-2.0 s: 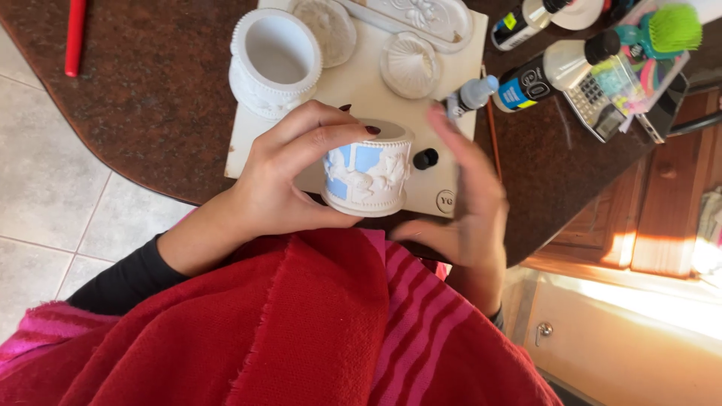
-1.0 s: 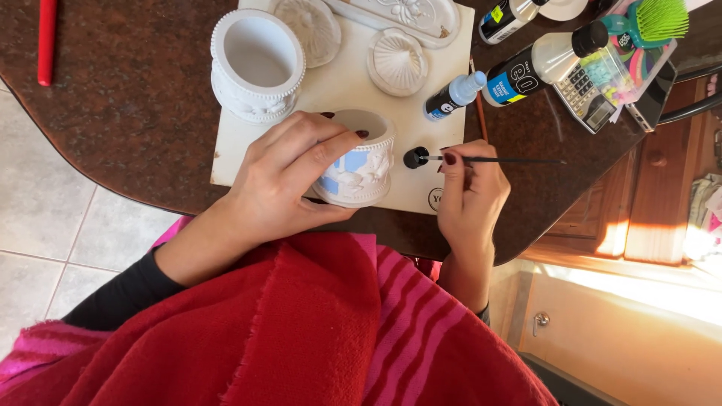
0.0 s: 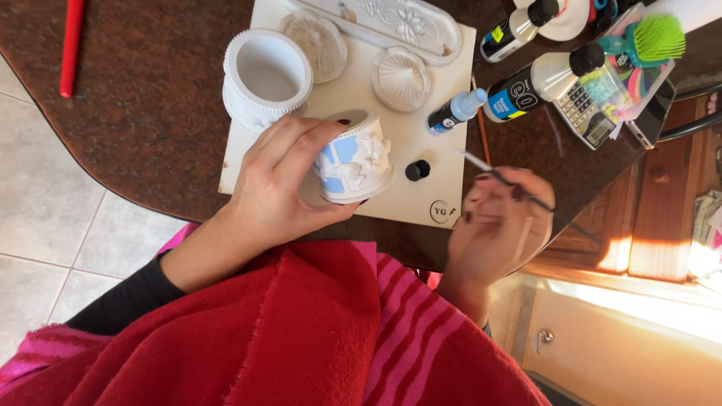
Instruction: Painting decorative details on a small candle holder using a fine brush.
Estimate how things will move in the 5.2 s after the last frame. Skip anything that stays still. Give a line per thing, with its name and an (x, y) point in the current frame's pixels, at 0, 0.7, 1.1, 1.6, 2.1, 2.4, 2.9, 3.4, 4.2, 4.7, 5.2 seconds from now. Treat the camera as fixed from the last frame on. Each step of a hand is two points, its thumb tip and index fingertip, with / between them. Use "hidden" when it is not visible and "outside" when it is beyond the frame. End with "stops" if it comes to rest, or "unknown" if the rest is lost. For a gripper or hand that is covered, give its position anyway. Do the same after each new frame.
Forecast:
fine black paintbrush: (528, 195) (429, 213) (430, 214) (424, 216) (430, 211) (434, 208) (440, 209) (445, 203) (447, 199) (452, 195) (451, 194)
right hand: (522, 191)/(516, 176) (402, 186)/(417, 187) (399, 187)/(413, 186) (394, 185)/(407, 187) (397, 184)/(410, 183) (402, 180)/(414, 179) (401, 182)/(415, 180) (410, 174)/(423, 173) (412, 172)/(425, 170) (415, 171)/(427, 167) (418, 170)/(429, 167)

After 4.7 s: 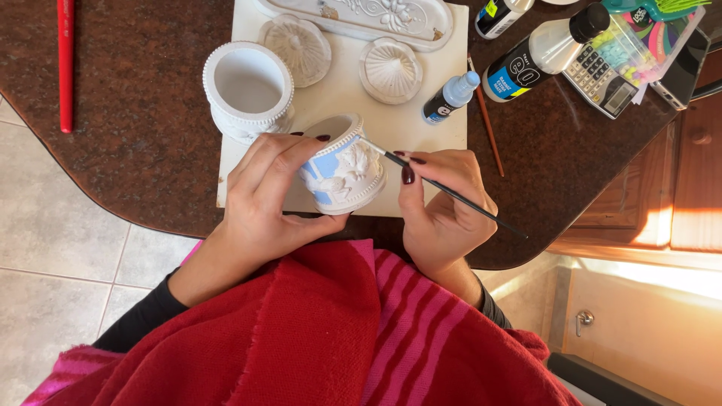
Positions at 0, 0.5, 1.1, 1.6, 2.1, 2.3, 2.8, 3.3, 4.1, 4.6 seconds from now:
fine black paintbrush: (443, 188) (443, 188) (442, 186) (475, 164) (427, 79) (412, 107) (431, 204) (417, 236) stops
right hand: (404, 166)/(414, 162) (406, 165)/(415, 161) (407, 164)/(416, 159) (472, 157)/(476, 149) (397, 117)/(397, 112) (382, 135)/(384, 123) (409, 192)/(411, 180) (385, 195)/(390, 196) (380, 195)/(386, 193) (379, 197)/(382, 195)

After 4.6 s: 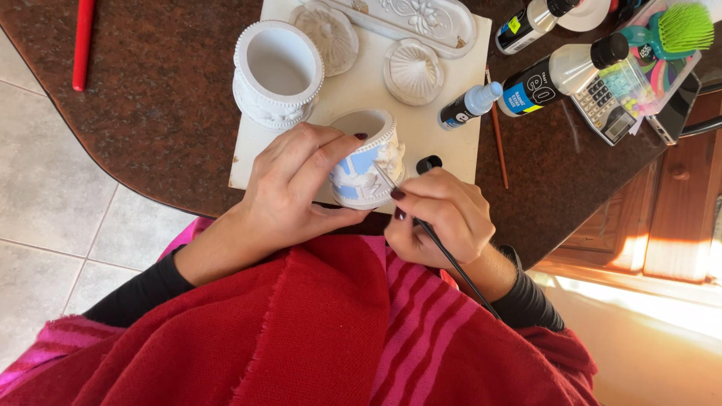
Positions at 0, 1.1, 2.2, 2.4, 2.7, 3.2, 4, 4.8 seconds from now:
fine black paintbrush: (434, 238) (422, 249) (442, 237) (442, 237) (440, 241) (440, 242) (452, 209) (458, 192)
right hand: (399, 194)/(407, 191) (389, 198)/(387, 196) (403, 192)/(405, 188) (405, 192)/(406, 187) (403, 195)/(405, 191) (401, 200)/(401, 195) (419, 195)/(415, 189) (421, 178)/(423, 174)

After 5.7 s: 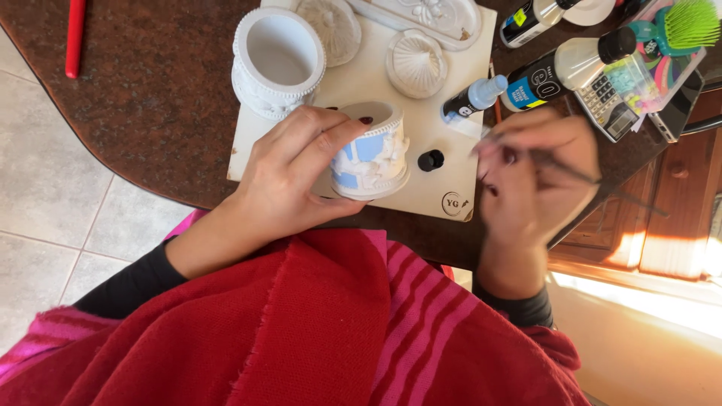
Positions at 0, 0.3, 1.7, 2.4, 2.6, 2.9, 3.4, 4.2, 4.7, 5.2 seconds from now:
fine black paintbrush: (561, 168) (522, 126) (498, 105) (493, 108) (492, 108) (493, 108) (495, 109) (496, 107) (501, 111) (503, 116)
left hand: (358, 191)/(361, 126) (350, 198)/(385, 136) (346, 191)/(381, 129) stops
right hand: (506, 147)/(512, 144) (484, 138)/(488, 142) (423, 139)/(423, 138) (420, 136)/(420, 129) (419, 136)/(419, 130) (419, 138)/(419, 131) (420, 138)/(420, 132) (420, 135)/(419, 132) (422, 136)/(424, 136) (417, 140)/(423, 140)

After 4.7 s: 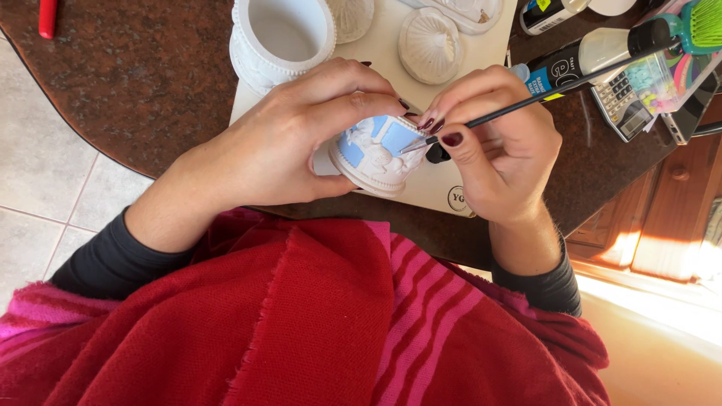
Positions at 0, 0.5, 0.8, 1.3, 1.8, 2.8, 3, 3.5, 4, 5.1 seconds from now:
white and blue embossed candle holder: (379, 151) (378, 151) (378, 150) (419, 136) (447, 117) (369, 105) (368, 118) (378, 130) (375, 130) (382, 134)
fine black paintbrush: (532, 99) (536, 105) (538, 101) (516, 196) (481, 208) (645, 161) (540, 189) (497, 170) (545, 219) (458, 255)
left hand: (352, 176)/(399, 112) (352, 176)/(399, 112) (354, 177)/(400, 111) (403, 173)/(401, 98) (431, 182)/(436, 111) (315, 131)/(357, 98) (325, 158)/(345, 130) (337, 162)/(369, 133) (329, 162)/(356, 135) (331, 146)/(372, 129)
right hand: (443, 123)/(444, 123) (439, 126)/(443, 127) (442, 120)/(445, 122) (510, 186)/(515, 147) (471, 186)/(486, 120) (598, 152)/(611, 108) (518, 173)/(504, 169) (468, 160)/(461, 159) (527, 199)/(524, 188) (428, 216)/(444, 220)

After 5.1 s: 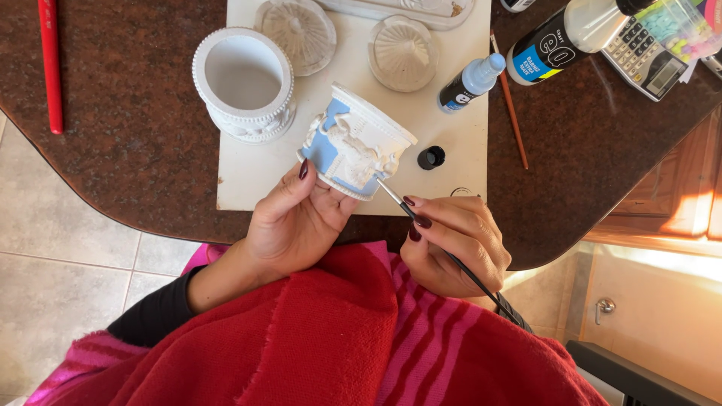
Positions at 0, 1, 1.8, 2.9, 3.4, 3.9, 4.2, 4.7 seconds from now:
fine black paintbrush: (449, 254) (447, 254) (447, 256) (447, 259) (431, 259) (430, 258) (430, 257) (436, 261)
right hand: (415, 216)/(426, 221) (413, 215)/(422, 219) (412, 216)/(421, 221) (412, 220)/(422, 225) (406, 221)/(412, 226) (402, 219)/(411, 223) (402, 218)/(412, 225) (403, 226)/(416, 231)

